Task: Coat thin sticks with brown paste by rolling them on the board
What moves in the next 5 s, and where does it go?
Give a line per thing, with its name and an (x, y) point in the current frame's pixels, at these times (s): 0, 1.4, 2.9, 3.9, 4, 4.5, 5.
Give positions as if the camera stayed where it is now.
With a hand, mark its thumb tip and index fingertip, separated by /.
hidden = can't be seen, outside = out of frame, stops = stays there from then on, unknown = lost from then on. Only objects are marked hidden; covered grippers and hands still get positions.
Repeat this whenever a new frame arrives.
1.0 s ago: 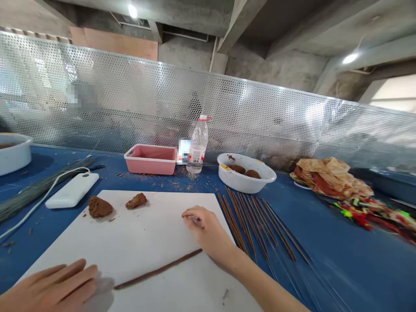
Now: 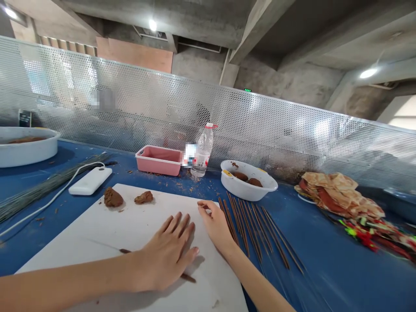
thin stick coated with brown paste: (150, 262) (154, 254) (162, 240) (156, 254) (157, 244) (152, 246) (150, 246)
left hand: (196, 250)/(196, 225) (200, 259)/(208, 234) (199, 231)/(206, 217) (172, 235)/(182, 218) (175, 226)/(183, 213) (169, 227)/(178, 213) (166, 227)/(175, 212)
right hand: (200, 206)/(196, 203) (208, 202)/(210, 197) (206, 202)/(207, 197) (202, 203)/(205, 199) stops

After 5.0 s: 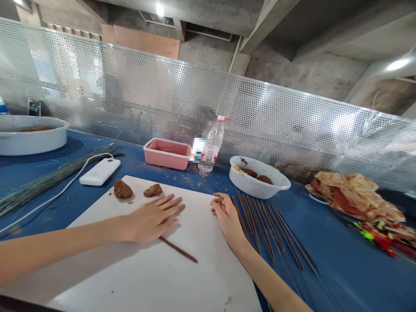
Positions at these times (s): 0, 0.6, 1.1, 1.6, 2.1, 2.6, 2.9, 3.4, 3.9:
thin stick coated with brown paste: (161, 238) (163, 240) (159, 233) (159, 234) (165, 236) (170, 224) (169, 224) (170, 226) (173, 220)
left hand: (176, 220)/(185, 206) (183, 221)/(190, 207) (182, 216)/(191, 204) (177, 210)/(182, 205) (182, 244)/(185, 249) (180, 227)/(182, 231) (182, 227)/(183, 232) (182, 226)/(182, 232) (162, 219)/(165, 219)
right hand: (212, 200)/(213, 195) (212, 200)/(214, 197) (213, 200)/(214, 197) (185, 248)/(186, 246) (189, 245)/(186, 248) (191, 231)/(185, 230) (190, 230)/(186, 231) (190, 231)/(186, 232) (198, 222)/(193, 223)

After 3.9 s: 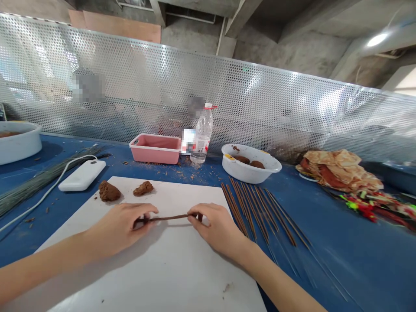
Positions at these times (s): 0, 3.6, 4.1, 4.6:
thin stick coated with brown paste: (164, 218) (158, 248) (160, 252) (158, 252)
right hand: (190, 217)/(186, 219) (168, 205)/(165, 201) (161, 225)/(163, 204) (147, 234)/(158, 208)

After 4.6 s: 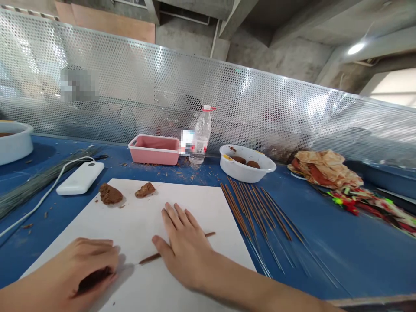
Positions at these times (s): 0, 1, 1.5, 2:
thin stick coated with brown paste: (166, 252) (163, 247) (165, 256) (160, 269)
left hand: (114, 268)/(106, 282) (113, 255)/(103, 270) (101, 278)/(107, 283) (96, 289)/(93, 298)
right hand: (154, 235)/(162, 209) (142, 210)/(154, 195) (130, 236)/(148, 208) (112, 259)/(138, 219)

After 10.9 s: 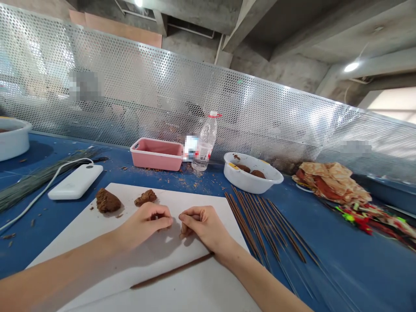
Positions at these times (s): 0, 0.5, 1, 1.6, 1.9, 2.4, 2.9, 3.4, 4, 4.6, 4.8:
left hand: (174, 220)/(163, 231) (174, 221)/(164, 232) (174, 220)/(164, 232) (175, 225)/(168, 230) (174, 227)/(170, 233) (174, 224)/(166, 235) (168, 228)/(162, 238) (168, 231)/(159, 238) (169, 230)/(165, 241) (173, 232)/(166, 242) (173, 234)/(165, 243)
right hand: (175, 214)/(179, 228) (174, 221)/(177, 217) (178, 217)/(182, 215) (176, 218)/(175, 212) (175, 221)/(173, 213) (173, 226)/(172, 217) (172, 226)/(169, 223) (174, 228)/(166, 230) (175, 229)/(163, 230) (176, 230)/(164, 233) (175, 231)/(164, 234)

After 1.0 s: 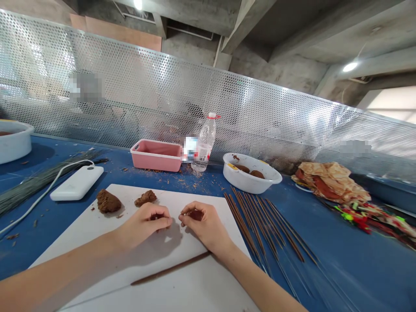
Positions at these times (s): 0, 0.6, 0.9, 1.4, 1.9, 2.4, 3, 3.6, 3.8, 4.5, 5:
left hand: (174, 220)/(164, 232) (175, 225)/(168, 230) (174, 226)/(170, 233) (174, 224)/(166, 234) (168, 228)/(161, 237) (168, 230)/(159, 237) (169, 230)/(165, 240) (172, 231)/(166, 242) (173, 233)/(165, 242) (174, 233)/(166, 243) (172, 230)/(167, 240)
right hand: (178, 216)/(181, 215) (175, 218)/(175, 212) (174, 221)/(173, 213) (173, 225)/(172, 217) (172, 226)/(168, 222) (173, 227)/(166, 229) (175, 229)/(163, 229) (175, 230)/(164, 232) (175, 230)/(164, 233) (174, 231)/(162, 232) (174, 228)/(165, 229)

